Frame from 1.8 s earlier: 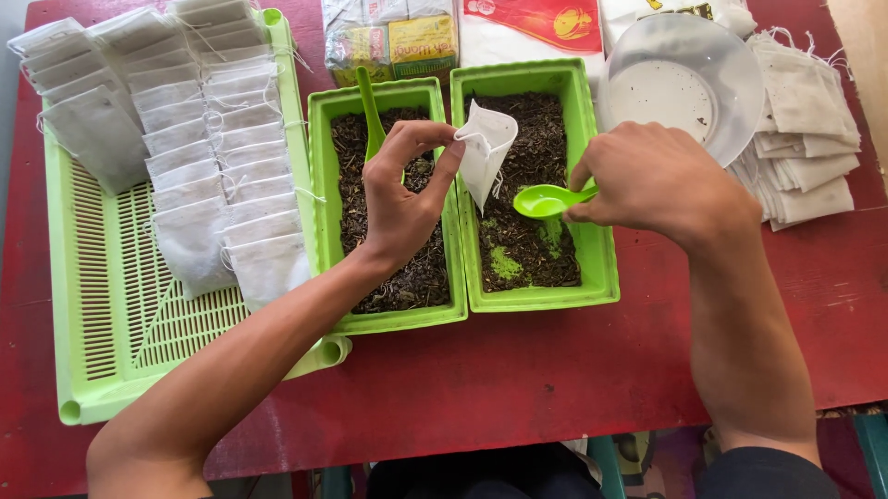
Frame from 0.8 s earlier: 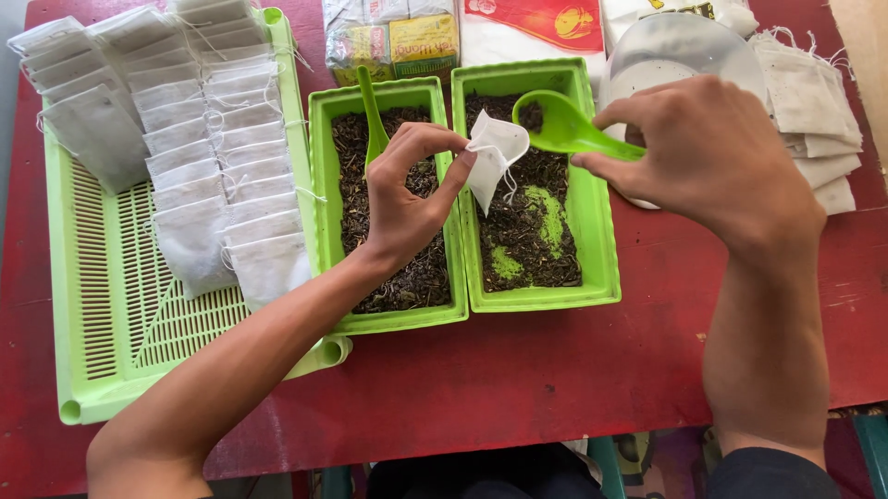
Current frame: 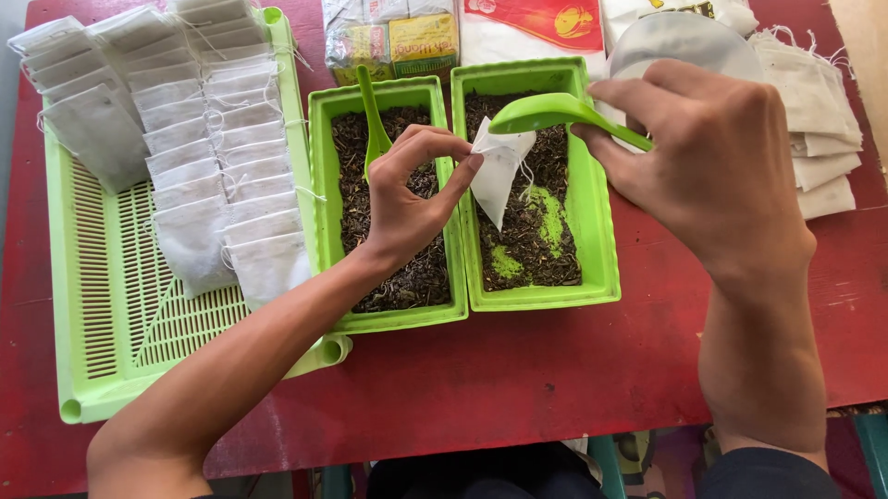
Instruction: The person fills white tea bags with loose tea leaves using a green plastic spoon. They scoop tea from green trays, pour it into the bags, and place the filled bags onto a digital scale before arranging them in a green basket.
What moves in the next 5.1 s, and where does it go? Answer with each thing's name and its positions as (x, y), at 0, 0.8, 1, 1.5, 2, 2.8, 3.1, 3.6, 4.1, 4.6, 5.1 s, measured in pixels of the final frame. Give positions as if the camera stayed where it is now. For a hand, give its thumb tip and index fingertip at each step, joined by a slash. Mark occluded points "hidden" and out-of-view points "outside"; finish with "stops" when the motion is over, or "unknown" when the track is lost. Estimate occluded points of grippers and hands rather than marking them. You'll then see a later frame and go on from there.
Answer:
white drawstring tea bag: (498, 169) (488, 156) (488, 157) (482, 150) (483, 150) (487, 157) (488, 159) (487, 159) (497, 162) stops
green plastic spoon: (561, 112) (577, 186) (572, 200) (570, 196) (551, 200) (550, 186) (541, 187) (536, 184) (584, 111) (562, 113) (555, 100)
left hand: (479, 157)/(469, 157) (464, 146)/(459, 141) (464, 147)/(459, 143) (458, 143)/(452, 135) (458, 144)/(452, 135) (460, 141)/(462, 131) (460, 142)/(462, 132) (461, 144)/(464, 134) (478, 156)/(471, 150) stops
right hand: (580, 130)/(591, 86) (608, 192)/(613, 165) (596, 201)/(606, 167) (592, 185)/(587, 176) (554, 225)/(576, 187) (557, 204)/(604, 208) (549, 208)/(587, 204) (542, 210)/(574, 201) (587, 153)/(608, 95) (576, 144)/(593, 86) (577, 117)/(588, 73)

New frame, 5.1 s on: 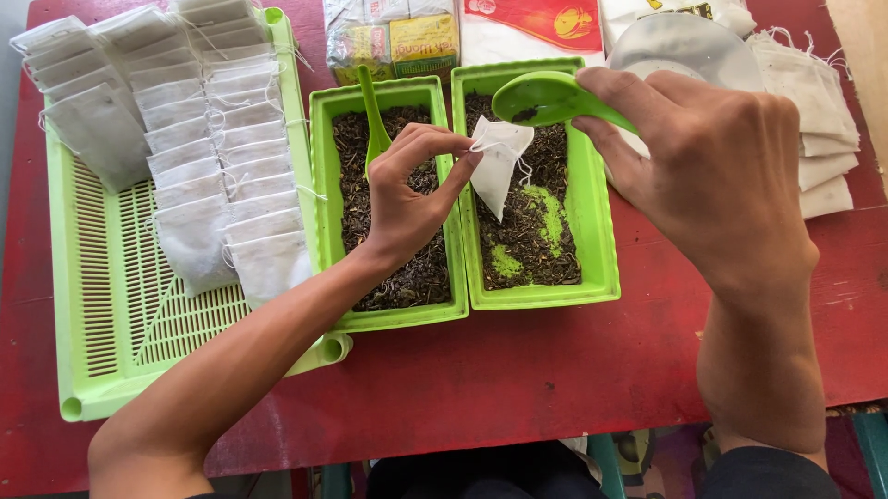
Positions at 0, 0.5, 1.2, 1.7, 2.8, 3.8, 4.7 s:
white drawstring tea bag: (497, 164) (495, 161) (483, 150) stops
green plastic spoon: (555, 100) (544, 99) (539, 85) (531, 111) (558, 111) (575, 90) (575, 93)
left hand: (480, 155)/(473, 148) (473, 152)/(469, 144) (455, 144)/(455, 137) (457, 145)/(456, 137) stops
right hand: (577, 116)/(588, 73) (565, 115)/(569, 68) (571, 104)/(555, 64) (557, 115)/(549, 108) (579, 111)/(581, 98) (604, 87)/(604, 71) (602, 90)/(601, 72)

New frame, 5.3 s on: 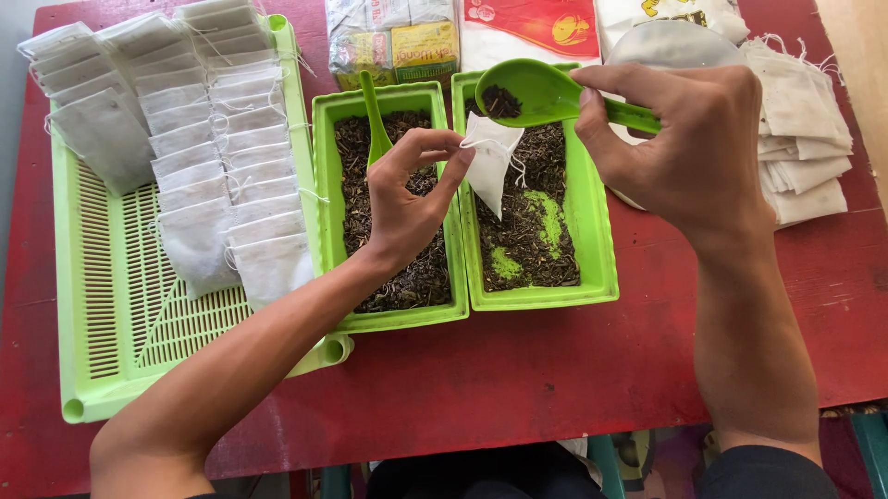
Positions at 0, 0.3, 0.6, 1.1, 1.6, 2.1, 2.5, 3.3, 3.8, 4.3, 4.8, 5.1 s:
green plastic spoon: (551, 96) (545, 97) (543, 99) (537, 100) (527, 104) (542, 96) (529, 116) (569, 90) (559, 104) (554, 104) (543, 109) (561, 76)
left hand: (470, 153)/(464, 145) (468, 151)/(463, 142) (467, 151)/(464, 143) (468, 153)/(465, 143) (467, 152)/(464, 145) (452, 146)/(453, 134) (452, 146)/(454, 134) (467, 153)/(465, 146) (470, 154)/(466, 147) (468, 152)/(466, 148) (470, 152)/(467, 149) (460, 148)/(459, 138)
right hand: (592, 93)/(574, 77) (586, 94)/(565, 76) (583, 90)/(559, 78) (579, 93)/(555, 78) (574, 101)/(545, 83) (566, 103)/(560, 82) (549, 117)/(544, 102) (600, 81)/(592, 70) (596, 96)/(581, 85) (594, 96)/(575, 79) (577, 101)/(557, 87) (600, 73)/(584, 59)

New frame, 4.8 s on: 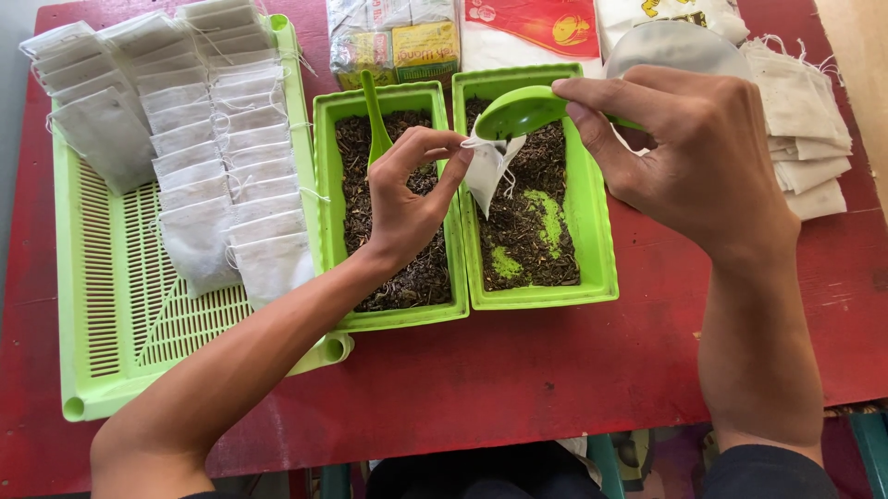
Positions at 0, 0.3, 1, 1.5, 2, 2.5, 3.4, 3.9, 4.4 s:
white drawstring tea bag: (488, 166) (485, 156) (477, 149) (478, 149) (479, 152) (481, 152) (483, 158) (457, 138) (464, 160)
green plastic spoon: (542, 108) (560, 76) (539, 93) (523, 102) (512, 101) (527, 111) (536, 99) (564, 164) (520, 224)
left hand: (469, 152)/(467, 149) (460, 148)/(459, 138) (451, 142)/(450, 132) (452, 142)/(452, 135) (453, 143)/(453, 136) (455, 145)/(454, 136) (458, 144)/(457, 140) (426, 125)/(429, 113) (440, 131)/(447, 112)
right hand: (576, 101)/(557, 87) (599, 73)/(584, 59) (560, 94)/(559, 77) (544, 102)/(543, 91) (534, 105)/(532, 94) (553, 106)/(547, 100) (569, 92)/(557, 82) (571, 150)/(573, 149) (498, 184)/(492, 166)

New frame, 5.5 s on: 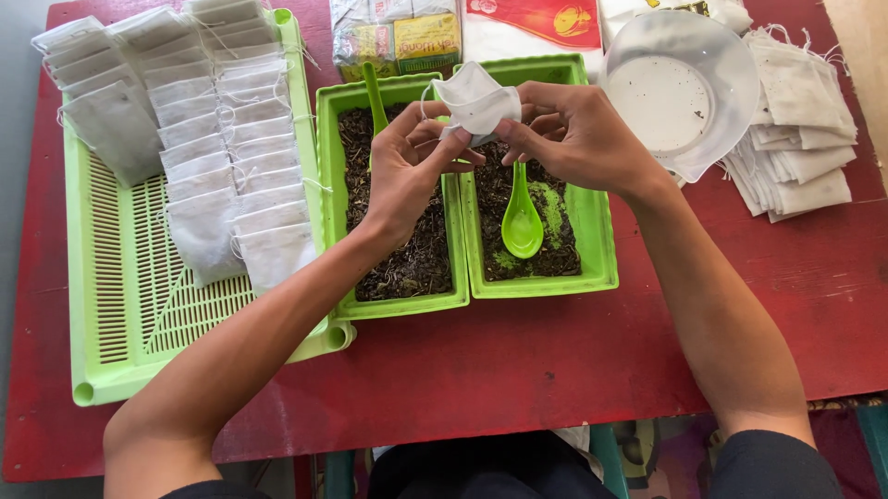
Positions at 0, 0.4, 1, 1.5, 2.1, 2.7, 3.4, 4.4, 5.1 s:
white drawstring tea bag: (477, 104) (493, 101) (469, 132) (456, 107) (455, 100) (464, 118) (462, 119) (478, 142) (469, 114)
green plastic spoon: (522, 216) (522, 216) (522, 216) (522, 216) (544, 118) (532, 95) (537, 91) (542, 74) (528, 119)
left hand: (467, 134)/(462, 113) (475, 140)/(458, 108) (469, 137)/(441, 120) (434, 114)/(438, 88) (433, 116)/(438, 88) (443, 122)/(444, 106) (444, 123)/(442, 115) (460, 131)/(459, 115) (444, 120)/(448, 109)
right hand: (495, 131)/(491, 125) (511, 118)/(509, 104) (477, 156)/(508, 154) (510, 151)/(525, 116) (553, 74)/(552, 54) (541, 65)/(554, 57) (553, 57)/(562, 39) (568, 67)/(576, 51) (540, 90)/(538, 81)

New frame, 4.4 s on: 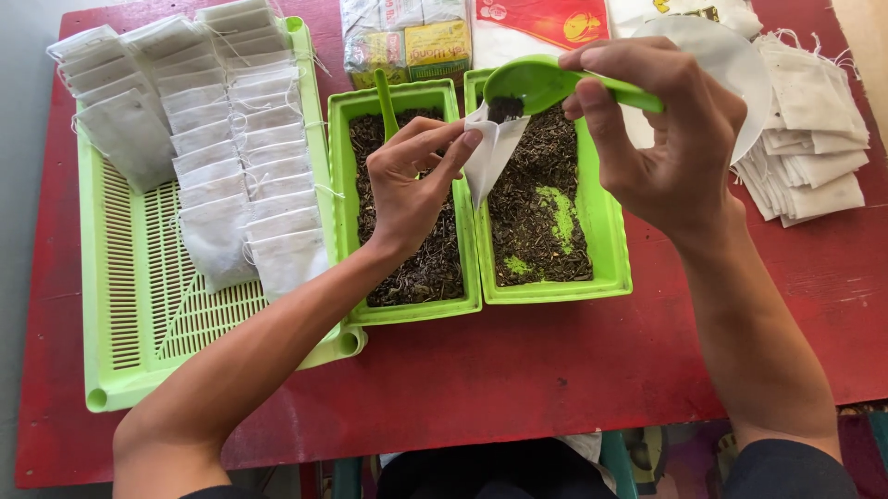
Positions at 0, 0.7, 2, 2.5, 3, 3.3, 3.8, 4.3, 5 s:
white drawstring tea bag: (491, 150) (482, 122) (497, 143) (466, 119) (486, 143) (506, 85) (526, 133) (624, 101) (698, 85)
green plastic spoon: (559, 83) (539, 125) (581, 59) (579, 106) (551, 192) stops
left hand: (473, 138)/(472, 122) (457, 127)/(461, 117) (474, 142)/(476, 127) (441, 124)/(448, 106) (454, 128)/(465, 112) (487, 151)/(490, 127) (520, 171)/(518, 150) (593, 138)/(582, 137) (665, 98)/(651, 99)
right hand: (587, 76)/(595, 61) (552, 97)/(550, 88) (625, 17)/(640, 20) (588, 72)/(605, 9) (511, 163)/(515, 149) (528, 126)/(540, 118) (528, 175)/(530, 156) (620, 117)/(631, 111) (713, 86)/(735, 94)

